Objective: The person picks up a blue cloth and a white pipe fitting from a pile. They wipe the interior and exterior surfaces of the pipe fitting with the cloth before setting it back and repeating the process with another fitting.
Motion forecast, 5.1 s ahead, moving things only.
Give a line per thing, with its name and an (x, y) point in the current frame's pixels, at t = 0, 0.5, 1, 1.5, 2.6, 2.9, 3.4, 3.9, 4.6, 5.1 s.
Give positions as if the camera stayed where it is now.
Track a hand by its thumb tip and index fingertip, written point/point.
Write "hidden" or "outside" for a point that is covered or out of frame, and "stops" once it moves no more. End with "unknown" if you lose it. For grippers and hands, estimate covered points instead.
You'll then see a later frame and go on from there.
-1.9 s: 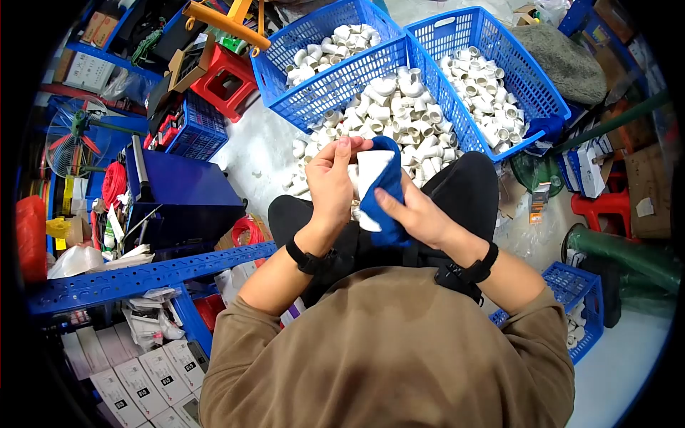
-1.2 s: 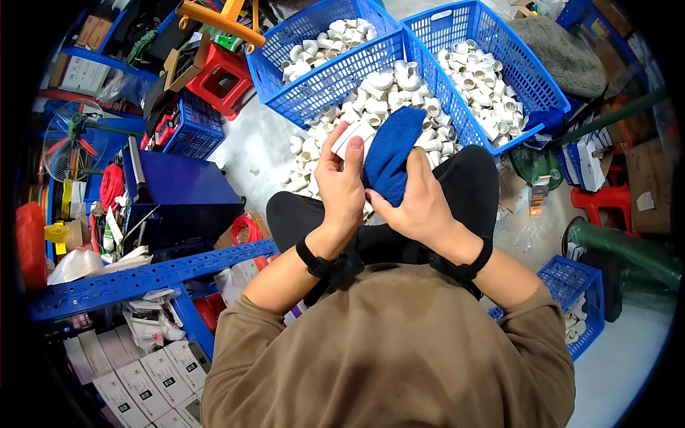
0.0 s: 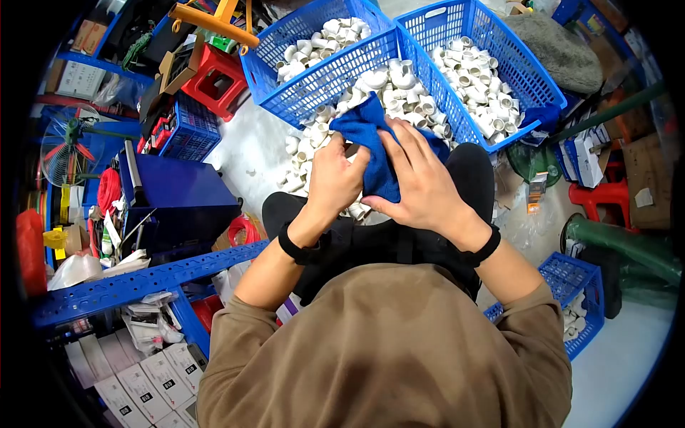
blue cloth: (374, 141) (397, 161) (389, 166) (419, 206) (439, 193) (471, 178) (454, 170) (445, 156) (444, 150) (391, 99)
white pipe fitting: (354, 155) (381, 208) (393, 219) (379, 175) (517, 96) hidden hidden hidden hidden hidden
white pipe fitting: hidden hidden hidden hidden hidden hidden hidden hidden (319, 128) (338, 99)
left hand: (366, 144)/(359, 134) (379, 167)/(373, 176) (391, 172)/(385, 159) (332, 155)/(357, 146) (466, 85)/(460, 99) (393, 122)/(392, 127) (295, 139)/(296, 138) (318, 137)/(309, 135) (322, 135)/(314, 132) (326, 110)/(325, 88)
right hand: (373, 192)/(383, 133) (386, 169)/(390, 161) (378, 217)/(383, 167) (425, 163)/(396, 202) (434, 196)/(432, 182) (478, 179)/(477, 152) (465, 165)/(459, 150) (447, 154)/(448, 146) (445, 146)/(447, 141) (380, 107)/(401, 96)

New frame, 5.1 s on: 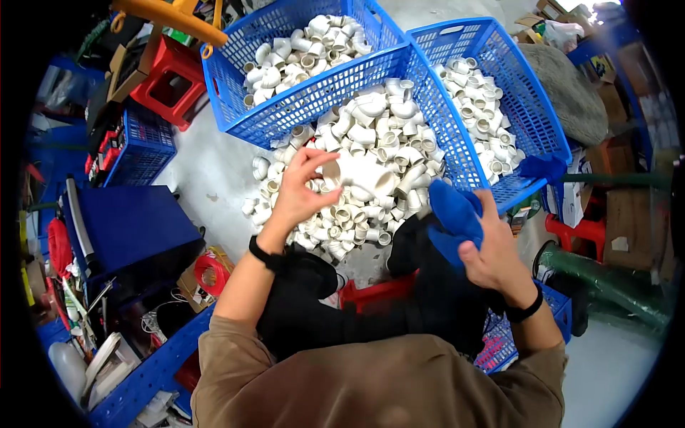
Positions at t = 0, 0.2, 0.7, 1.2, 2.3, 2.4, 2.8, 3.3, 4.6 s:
blue cloth: (455, 219) (418, 266) (488, 328) (484, 355) (516, 381) (515, 380) (502, 346) (510, 364) (493, 343)
white pipe fitting: (359, 174) (372, 258) (464, 368) (452, 364) (496, 395) (499, 398) (500, 386) (496, 384) (493, 344)
left hand: (340, 187)/(339, 154) (390, 280)/(388, 242) (431, 377)/(450, 352) (454, 364)/(461, 351) (482, 400)/(501, 386) (483, 407)/(501, 392) (468, 394)/(499, 389) (473, 387)/(497, 379) (472, 357)/(497, 356)
right hand: (450, 243)/(460, 204) (419, 320)/(436, 269) (479, 310)/(483, 276) (478, 380)/(481, 377) (517, 387)/(519, 391) (512, 393)/(515, 377) (501, 353)/(492, 331) (504, 384)/(501, 365) (517, 313)/(490, 312)

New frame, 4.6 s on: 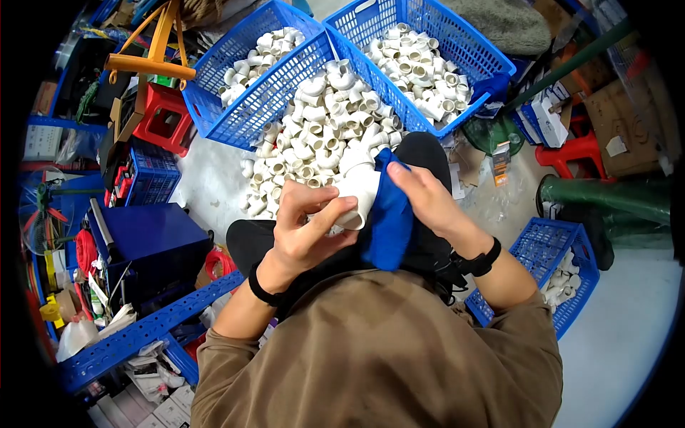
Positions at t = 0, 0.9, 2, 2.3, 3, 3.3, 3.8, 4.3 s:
blue cloth: (390, 214) (407, 167) (389, 219) (359, 164) (342, 163) (390, 166) (385, 219) (322, 176)
white pipe fitting: (356, 193) (369, 158) (348, 173) (334, 162) (339, 170) (349, 164) (370, 153) hidden
left hand: (354, 222)/(351, 196) (342, 177)/(359, 170) (365, 199)/(344, 156) (327, 157)/(334, 165) (318, 165)/(339, 175) (326, 149)/(362, 167) (346, 154)/(359, 154) (329, 177)/(311, 147)
right hand: (385, 161)/(376, 180) (403, 171)/(413, 139) (382, 151)/(377, 167) (362, 190)/(365, 162) (358, 195)/(346, 176) (404, 172)/(405, 152) (371, 161)/(372, 141) (419, 96)/(420, 99)

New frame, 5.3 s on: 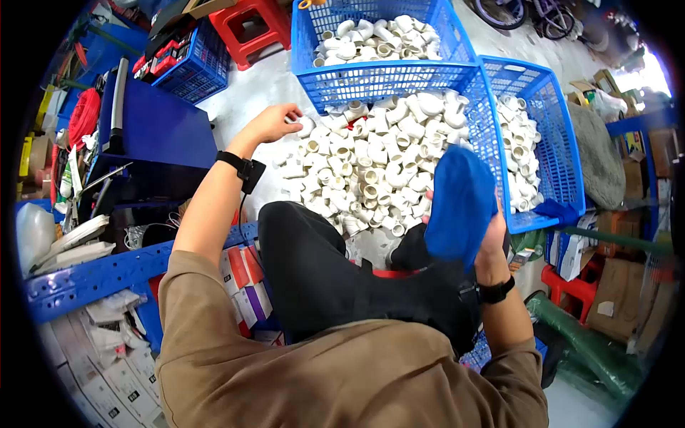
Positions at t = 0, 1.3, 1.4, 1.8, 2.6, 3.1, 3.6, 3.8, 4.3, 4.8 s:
blue cloth: (461, 205) (366, 169) (337, 175) (384, 239) (449, 349) (428, 310) (435, 300) (426, 287) (467, 297) (474, 272)
white pipe fitting: hidden (245, 179) (239, 181) (335, 252) (429, 313) (412, 321) (406, 313) (409, 325) (427, 324) (461, 289)
left hand: (303, 125)/(301, 115) (236, 176)/(231, 172) (225, 188)/(216, 178) (353, 270)/(312, 237) (406, 312)/(415, 282) (417, 323)/(420, 289) (396, 280)/(395, 262) (420, 306)/(408, 269) (383, 319)/(420, 266) (425, 308)/(426, 236)
right hand: (498, 180)/(448, 165) (389, 172)/(359, 172) (342, 202)/(337, 199) (376, 282)/(401, 228) (460, 352)/(474, 284) (422, 277)/(413, 284) (421, 327)/(436, 287) (401, 332)/(408, 276) (504, 272)/(446, 239) (511, 268)/(464, 238)

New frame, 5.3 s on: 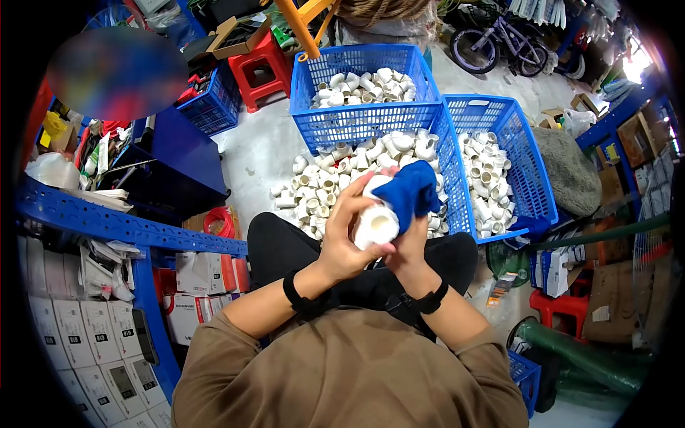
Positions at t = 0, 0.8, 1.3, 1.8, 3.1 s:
blue cloth: (409, 194) (380, 211) (415, 213) (430, 266) (324, 218)
white pipe fitting: (377, 213) (365, 192) (384, 206) (469, 175) hidden
left hand: (393, 252)/(376, 191) (340, 168)/(366, 176) (362, 177)/(388, 184) (447, 151)/(460, 173) (271, 223)/(268, 223)
right hand: (395, 191)/(396, 171) (353, 223)/(357, 205) (395, 211)/(395, 203) (420, 273)/(415, 264) (320, 208)/(327, 217)

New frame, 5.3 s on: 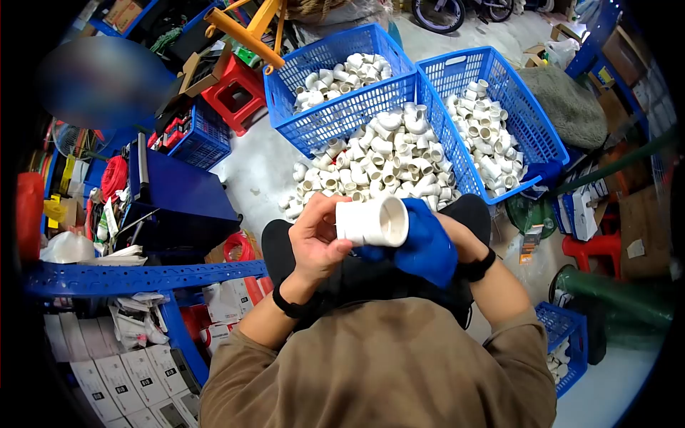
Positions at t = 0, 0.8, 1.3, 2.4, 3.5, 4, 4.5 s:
blue cloth: (422, 244) (407, 184) (400, 179) (402, 229) (391, 225) (386, 214) (378, 250)
white pipe fitting: (371, 221) (386, 219) (391, 223) (375, 217) (367, 230) (367, 223) (366, 233)
left hand: (356, 242)/(345, 196) (374, 223)/(366, 228) (392, 248)/(389, 192) (370, 239)/(364, 193) (391, 263)/(372, 192) (390, 270)/(362, 177) (369, 279)/(353, 177)
right hand: (396, 234)/(380, 210) (409, 203)/(412, 189) (415, 211)/(414, 194) (380, 237)/(395, 184) (400, 199)/(367, 217) (374, 213)/(380, 194) (396, 211)/(356, 216)

